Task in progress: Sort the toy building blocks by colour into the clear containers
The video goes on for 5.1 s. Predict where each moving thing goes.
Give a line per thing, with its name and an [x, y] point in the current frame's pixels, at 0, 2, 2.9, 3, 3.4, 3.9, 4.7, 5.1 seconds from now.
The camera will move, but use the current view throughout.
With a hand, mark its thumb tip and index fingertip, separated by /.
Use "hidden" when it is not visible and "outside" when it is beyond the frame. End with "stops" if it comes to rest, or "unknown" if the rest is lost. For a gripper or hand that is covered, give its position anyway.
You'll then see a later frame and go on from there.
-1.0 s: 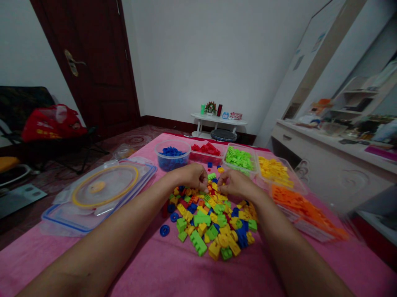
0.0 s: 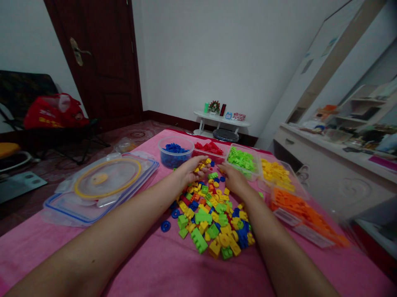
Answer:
handful of yellow blocks: [204, 164] [208, 171] [221, 173] [227, 169] [261, 167] [295, 164] hidden hidden
pile of mixed colour blocks: [212, 215] [212, 215] [212, 215] [212, 215] [212, 215] [212, 215] [213, 219] [204, 207]
left hand: [208, 158]/[209, 161] [214, 152]/[220, 165] [228, 153]/[232, 160] [224, 150]/[230, 158] [219, 147]/[225, 156] [217, 149]/[224, 159] [220, 178]/[220, 181] [217, 169]/[218, 176]
right hand: [227, 177]/[217, 166] [219, 167]/[218, 161] [232, 163]/[226, 160] [243, 161]/[233, 156] unknown

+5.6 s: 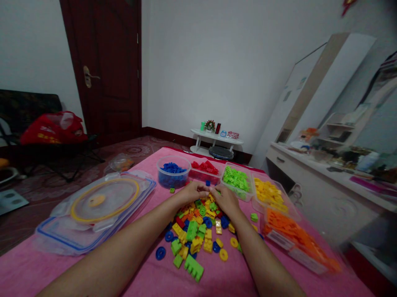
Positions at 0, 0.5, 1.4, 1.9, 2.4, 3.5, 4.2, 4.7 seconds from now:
handful of green blocks: hidden hidden hidden hidden hidden [224, 206] [212, 182] [227, 179]
left hand: [211, 194]/[213, 194] [202, 215]/[206, 205] [204, 213]/[205, 204] [206, 206]/[206, 199] [205, 207]/[207, 201] [192, 239]/[202, 227] [213, 186]/[214, 182] [214, 183]/[216, 180]
right hand: [211, 187]/[211, 192] [220, 200]/[215, 194] [215, 214]/[209, 208] [219, 204]/[216, 200] [220, 202]/[217, 199] [220, 212]/[218, 210] [213, 183]/[210, 182] [226, 174]/[227, 178]

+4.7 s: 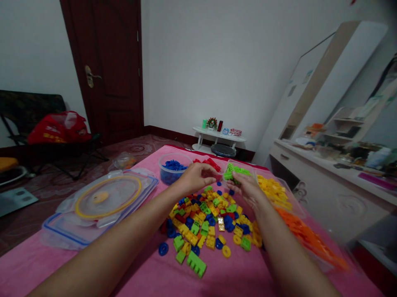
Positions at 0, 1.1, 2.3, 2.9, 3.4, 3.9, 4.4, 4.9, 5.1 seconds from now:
handful of blue blocks: hidden hidden hidden [228, 184] [220, 195] [236, 191] [217, 196] [178, 163] hidden
left hand: [216, 180]/[218, 177] [202, 200]/[206, 198] [181, 203]/[188, 199] [204, 191]/[206, 186] [217, 188]/[221, 180] [227, 191]/[223, 192] [222, 184]/[226, 192] [187, 147]/[188, 149] [197, 159]/[199, 158]
right hand: [229, 171]/[229, 174] [232, 229]/[227, 216] [216, 221]/[216, 216] [230, 180]/[226, 180] [225, 176]/[219, 185] [236, 174]/[234, 180] [232, 172]/[218, 178] [256, 165]/[242, 172] [232, 175]/[228, 180]

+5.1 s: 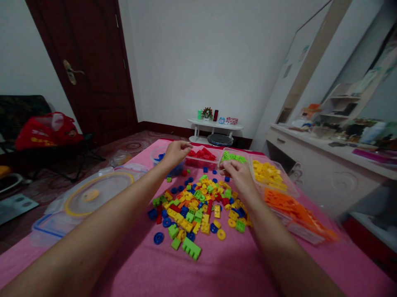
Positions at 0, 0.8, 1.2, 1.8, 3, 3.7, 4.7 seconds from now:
left hand: [189, 150]/[191, 149] [196, 179]/[203, 179] [177, 183]/[181, 183] [187, 186]/[192, 185] [210, 166]/[216, 183] [211, 180]/[219, 181] unknown
right hand: [223, 163]/[220, 167] [211, 181]/[205, 180] [212, 180]/[207, 180] [222, 199]/[217, 196] [208, 182]/[209, 179] [231, 203]/[229, 198] [214, 169]/[210, 167]

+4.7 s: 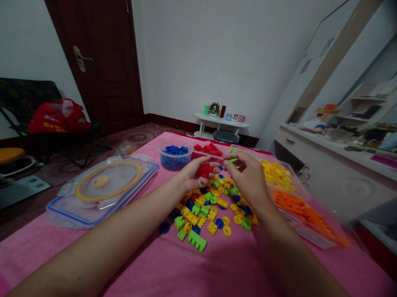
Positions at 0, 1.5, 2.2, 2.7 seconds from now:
right hand: [225, 164]/[221, 162] [200, 203]/[196, 204] [216, 203]/[210, 204] [220, 210]/[212, 210]

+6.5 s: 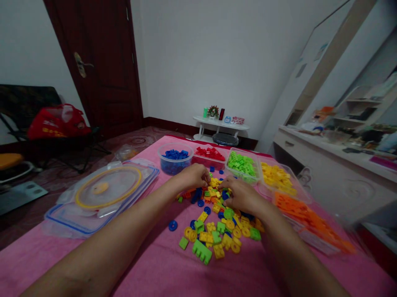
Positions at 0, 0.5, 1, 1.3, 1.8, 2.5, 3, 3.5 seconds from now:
handful of yellow blocks: hidden hidden hidden hidden [235, 182] [222, 176] [246, 166] hidden
left hand: [205, 184]/[210, 183] [213, 193]/[214, 189] [213, 178]/[215, 181] [216, 181]/[218, 178] [217, 180]/[216, 180] [210, 153]/[222, 162] [219, 155]/[228, 161] [222, 166]/[224, 168]
right hand: [227, 202]/[219, 189] [230, 190]/[226, 188] [242, 197]/[234, 183] [246, 200]/[239, 191] [231, 186]/[230, 181] [218, 174]/[221, 170] [237, 163]/[239, 160] unknown

